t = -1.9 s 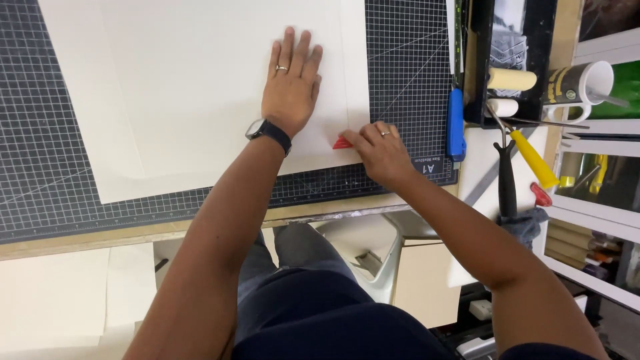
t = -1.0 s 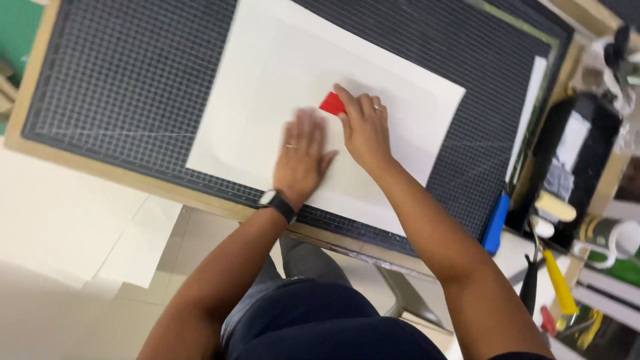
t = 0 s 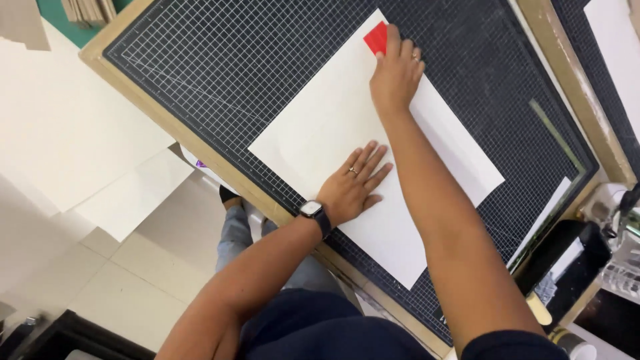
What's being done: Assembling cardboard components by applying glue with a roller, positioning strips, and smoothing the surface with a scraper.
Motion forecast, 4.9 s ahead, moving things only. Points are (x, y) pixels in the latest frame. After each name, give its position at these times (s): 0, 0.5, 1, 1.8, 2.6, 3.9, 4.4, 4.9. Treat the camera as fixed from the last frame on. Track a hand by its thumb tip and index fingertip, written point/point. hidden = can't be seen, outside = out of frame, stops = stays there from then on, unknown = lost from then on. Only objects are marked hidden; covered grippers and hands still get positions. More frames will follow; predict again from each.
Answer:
red plastic scraper: (378, 40) (290, 130) (268, 134) (331, 115) (298, 127) (380, 43) (397, 51) (385, 60)
left hand: (383, 196)/(391, 163) (383, 198)/(383, 170) (382, 196)/(375, 179) (381, 197)/(386, 165) (382, 195)/(382, 169) (390, 141)/(394, 112) (388, 139)/(388, 101) (391, 145)/(394, 111)
right hand: (378, 59)/(384, 30) (306, 124)/(285, 122) (286, 127)/(266, 127) (350, 106)/(341, 98) (315, 129)/(314, 112) (383, 56)/(389, 33) (400, 64)/(410, 43) (390, 64)/(390, 50)

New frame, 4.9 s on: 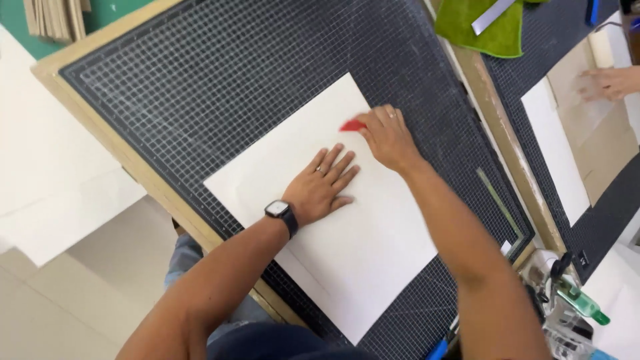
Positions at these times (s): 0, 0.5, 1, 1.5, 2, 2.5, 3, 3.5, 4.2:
red plastic scraper: (353, 125) (332, 146) (304, 143) (288, 146) (282, 179) (245, 170) (251, 156) (348, 118) (311, 121)
right hand: (357, 129)/(358, 117) (338, 135)/(336, 130) (319, 143)/(307, 139) (298, 143)/(291, 138) (285, 167)/(277, 165) (259, 167)/(247, 164) (264, 152)/(250, 146) (359, 114)/(352, 113) (320, 120)/(311, 117)

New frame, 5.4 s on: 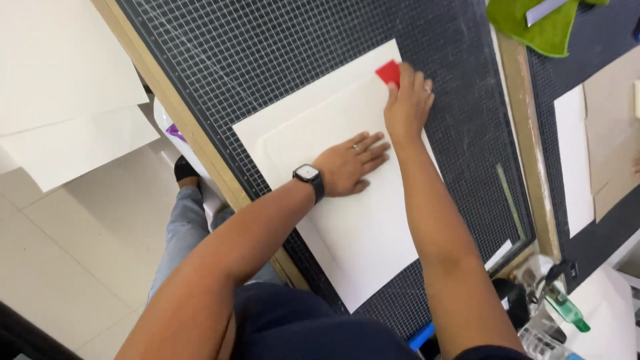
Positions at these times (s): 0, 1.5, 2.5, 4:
red plastic scraper: (390, 74) (270, 148) (264, 153) (374, 101)
left hand: (366, 189)/(383, 162) (246, 224)/(266, 194) (217, 197)/(248, 181) (256, 222)/(282, 199)
right hand: (390, 93)/(400, 71) (268, 163)/(282, 145) (271, 167)/(279, 153) (369, 121)/(385, 98)

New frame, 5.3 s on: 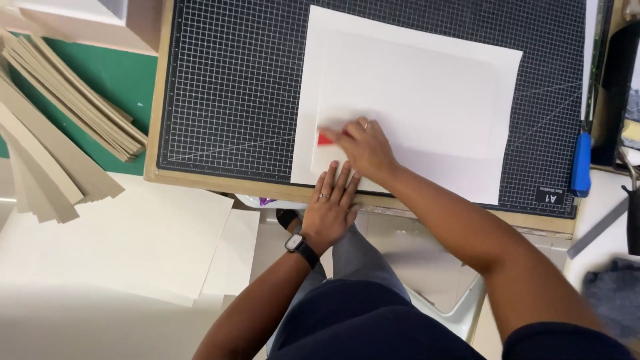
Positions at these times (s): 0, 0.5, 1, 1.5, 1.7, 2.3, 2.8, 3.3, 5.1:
red plastic scraper: (326, 138) (317, 119) outside (528, 163) (541, 169) (547, 168) (545, 181) stops
white sheet with glued cardboard panel: (405, 108) (405, 108) (405, 108) (405, 108) (405, 108) (405, 108) (410, 116) (424, 121) outside
left hand: (362, 202)/(360, 172) (361, 204)/(360, 172) (361, 203)/(360, 172) (374, 204)/(376, 179) (381, 200)/(386, 176) (350, 200)/(349, 178) (321, 146)/(292, 123) (342, 142)/(332, 137) (275, 206)/(287, 194)
right hand: (341, 143)/(322, 128) (328, 123)/(313, 111) (350, 15)/outside (522, 160)/(553, 154) (530, 173)/(567, 165) (535, 163)/(565, 156) (398, 197)/(416, 165) (404, 208)/(428, 175) outside

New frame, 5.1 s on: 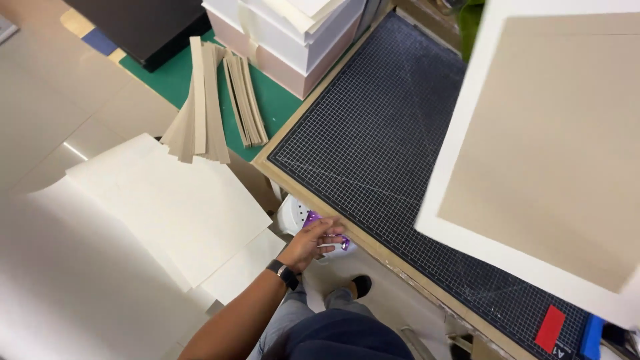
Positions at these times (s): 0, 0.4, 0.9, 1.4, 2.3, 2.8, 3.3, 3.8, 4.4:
white sheet with glued cardboard panel: (560, 150) (468, 197) (475, 193) stops
pair of long cardboard strips: hidden hidden hidden hidden (210, 96) (210, 97) (210, 96) (214, 96) (198, 101)
left hand: (331, 220)/(340, 220) (328, 221)/(335, 220) (269, 196)/(270, 191) (194, 149)/(188, 144) (221, 157)/(227, 156) (217, 158)/(224, 154) (217, 156)/(225, 146) (218, 154)/(224, 147) (185, 148)/(186, 140)
right hand: (617, 191)/(608, 187) (504, 225)/(500, 228) (529, 235)/(541, 238) (553, 303)/(571, 305) (490, 264)/(503, 256) (486, 270)/(499, 261) (474, 267)/(488, 256) (475, 273)/(489, 263) (460, 263)/(474, 252)

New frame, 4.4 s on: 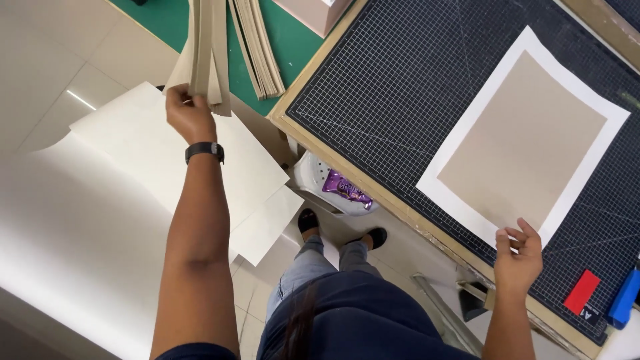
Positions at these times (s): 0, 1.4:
pair of long cardboard strips: (202, 42) (516, 188)
left hand: (193, 101)/(193, 92) (463, 248)/(469, 235)
right hand: (502, 232)/(519, 220) (468, 210)/(478, 201)

